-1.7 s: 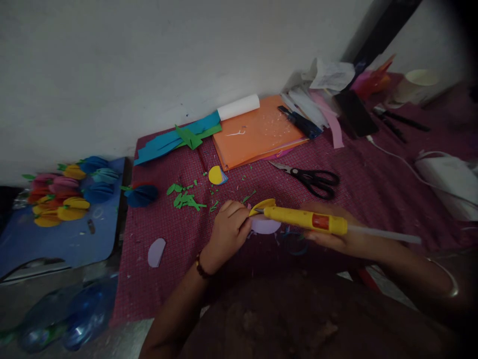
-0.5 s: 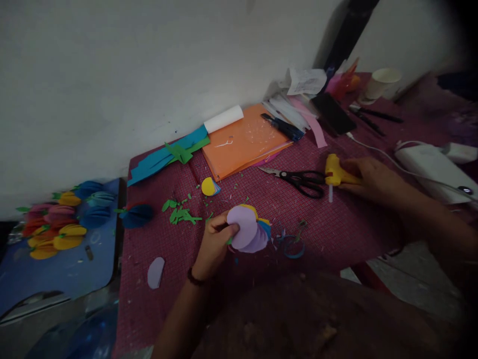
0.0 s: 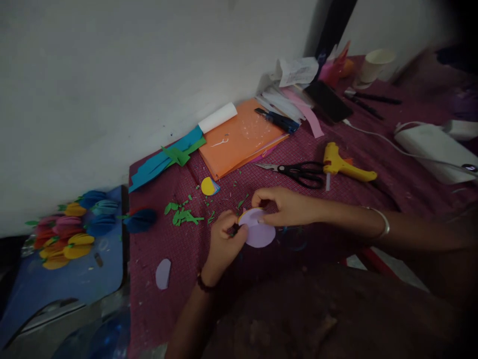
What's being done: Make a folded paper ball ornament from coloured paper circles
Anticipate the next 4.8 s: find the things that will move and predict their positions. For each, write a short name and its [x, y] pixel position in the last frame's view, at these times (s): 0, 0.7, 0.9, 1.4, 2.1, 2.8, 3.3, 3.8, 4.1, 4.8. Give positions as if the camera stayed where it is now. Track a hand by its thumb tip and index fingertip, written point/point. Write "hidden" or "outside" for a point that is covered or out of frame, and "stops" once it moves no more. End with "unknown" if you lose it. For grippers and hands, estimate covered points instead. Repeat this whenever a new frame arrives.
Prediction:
purple, blue and yellow paper ball ornament: [256, 227] [246, 208] [250, 215] [251, 224] [251, 226] [245, 223] [236, 218] [236, 217] [230, 196] [248, 179]
left hand: [246, 225]/[241, 236] [223, 213]/[220, 202] [246, 222]/[239, 207] [247, 223]/[246, 223] [249, 225]/[244, 225] [250, 227]/[242, 220] [237, 216]/[238, 207] [237, 214]/[235, 208] [237, 200]/[232, 201] [246, 183]/[239, 187]
right hand: [259, 220]/[258, 213] [255, 210]/[253, 204] [255, 219]/[254, 212] [257, 220]/[257, 221] [252, 217]/[251, 216] [255, 226]/[250, 221] [249, 207]/[250, 209] [263, 182]/[261, 183] [270, 183]/[267, 183] [271, 184]/[267, 186]

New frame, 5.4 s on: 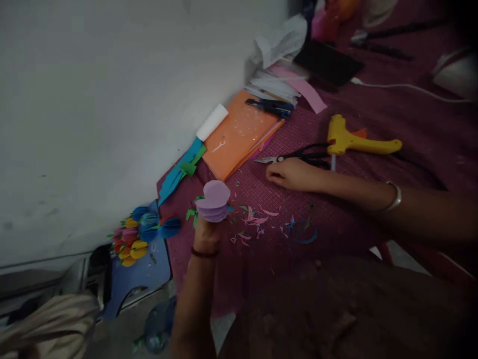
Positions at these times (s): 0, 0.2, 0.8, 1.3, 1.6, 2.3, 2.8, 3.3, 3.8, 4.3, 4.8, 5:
purple, blue and yellow paper ball ornament: [214, 201] [211, 201] [207, 204] [203, 191] [199, 189] [199, 185] [202, 184] [200, 180] [209, 185] [210, 183] [196, 181] [197, 185]
left hand: [216, 198]/[220, 197] [210, 199]/[216, 196] [213, 203]/[210, 201] [199, 193]/[198, 188] [189, 198]/[143, 187] [187, 206]/[196, 189] [216, 189]/[205, 179] [204, 187]/[208, 187] [207, 184]/[211, 181] [210, 184]/[212, 189] [199, 188]/[200, 194] [205, 190]/[194, 182]
right hand: [270, 180]/[271, 183] [262, 177]/[270, 180] [204, 201]/[201, 195] [208, 182]/[208, 187] [200, 176]/[205, 179] [207, 172]/[210, 177] [207, 174]/[211, 178] [204, 180]/[202, 178] [201, 175]/[207, 171] [208, 172]/[211, 173] [205, 180]/[208, 177] [206, 179]/[204, 182]

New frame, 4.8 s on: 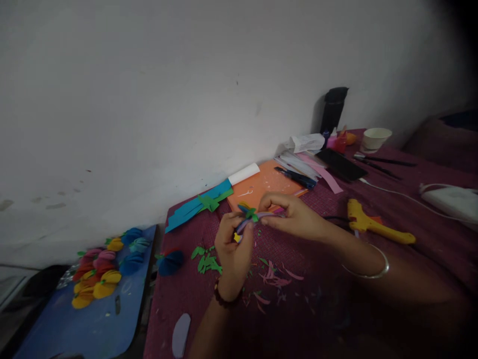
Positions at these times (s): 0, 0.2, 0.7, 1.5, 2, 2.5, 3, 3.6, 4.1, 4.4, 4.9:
purple, blue and yellow paper ball ornament: [251, 217] [252, 221] [259, 214] [258, 221] [256, 221] [256, 221] [259, 224] [264, 225] stops
left hand: [250, 224]/[250, 230] [257, 227]/[250, 217] [251, 226]/[252, 220] [246, 239]/[243, 215] [259, 231]/[244, 209] [259, 227]/[244, 207] [257, 229]/[254, 236] [263, 228]/[263, 231] [246, 231]/[260, 231] [263, 252]/[261, 238] [259, 232]/[257, 236]
right hand: [262, 219]/[264, 216] [263, 218]/[261, 220] [259, 222]/[256, 193] [263, 216]/[268, 212] [260, 218]/[266, 214] [259, 221]/[262, 221] [261, 220]/[264, 219] [260, 218]/[267, 219] [261, 217]/[265, 216] stops

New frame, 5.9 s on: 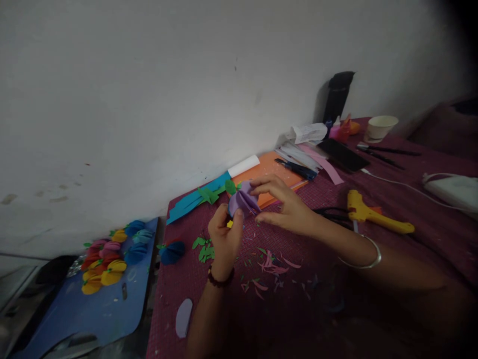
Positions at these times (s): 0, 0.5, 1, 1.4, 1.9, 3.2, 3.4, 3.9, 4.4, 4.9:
purple, blue and yellow paper ball ornament: [243, 199] [249, 199] [252, 214] [242, 209] [252, 211] [247, 210] [247, 210] [254, 216] [247, 210] [256, 220]
left hand: [240, 212]/[242, 216] [244, 215]/[247, 212] [247, 223]/[251, 219] [240, 221]/[242, 217] [244, 223]/[249, 218] [239, 219]/[240, 215] [238, 219]/[239, 215] [244, 223]/[250, 217] [236, 218]/[238, 215] [246, 224]/[250, 217]
right hand: [254, 219]/[251, 197] [264, 205]/[261, 201] [261, 212]/[260, 212] [269, 211]/[262, 197] [262, 211]/[259, 213] [268, 216]/[262, 212] [267, 207]/[264, 204] [263, 214]/[258, 217] [266, 205]/[261, 194] [261, 216]/[259, 215]

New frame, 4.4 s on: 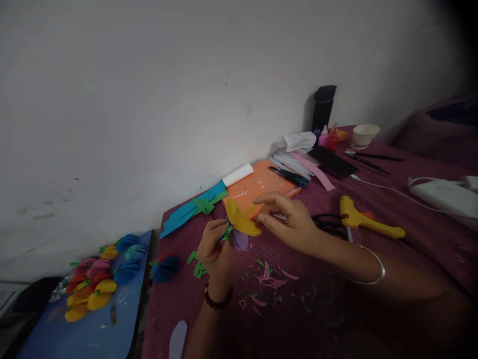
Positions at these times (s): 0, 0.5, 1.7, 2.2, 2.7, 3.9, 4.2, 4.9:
purple, blue and yellow paper ball ornament: [240, 222] [250, 233] [239, 227] [256, 239] [255, 244] [257, 245] [260, 244] [257, 240]
left hand: [230, 231]/[232, 228] [240, 237]/[244, 230] unknown
right hand: [259, 217]/[254, 206] [254, 228]/[252, 227] [261, 213]/[253, 213] [263, 230]/[257, 232] [283, 250]/[255, 238] [259, 240]/[257, 236] [265, 237]/[259, 237] [264, 232]/[258, 233]

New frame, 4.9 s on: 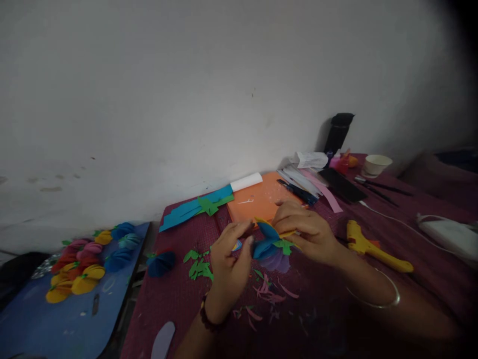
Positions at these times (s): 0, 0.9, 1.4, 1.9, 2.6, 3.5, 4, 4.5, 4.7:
purple, blue and yellow paper ball ornament: [272, 245] [265, 248] [267, 255] [267, 266] [272, 252] [280, 254] [281, 267] [281, 259] [267, 239]
left hand: [250, 238]/[255, 224] [258, 242]/[257, 244] [256, 247]/[254, 256] [259, 247]/[255, 262] [236, 240]/[249, 229] [267, 274]/[263, 242] [266, 275]/[268, 256] [278, 265]/[275, 261] [257, 245]/[260, 242]
right hand: [281, 239]/[273, 239] [274, 245]/[271, 245] [273, 250]/[273, 249] [273, 262]/[278, 264] [285, 246]/[279, 245] [295, 252]/[284, 245] [296, 259]/[285, 259] [294, 249]/[289, 250] [284, 225]/[280, 223]

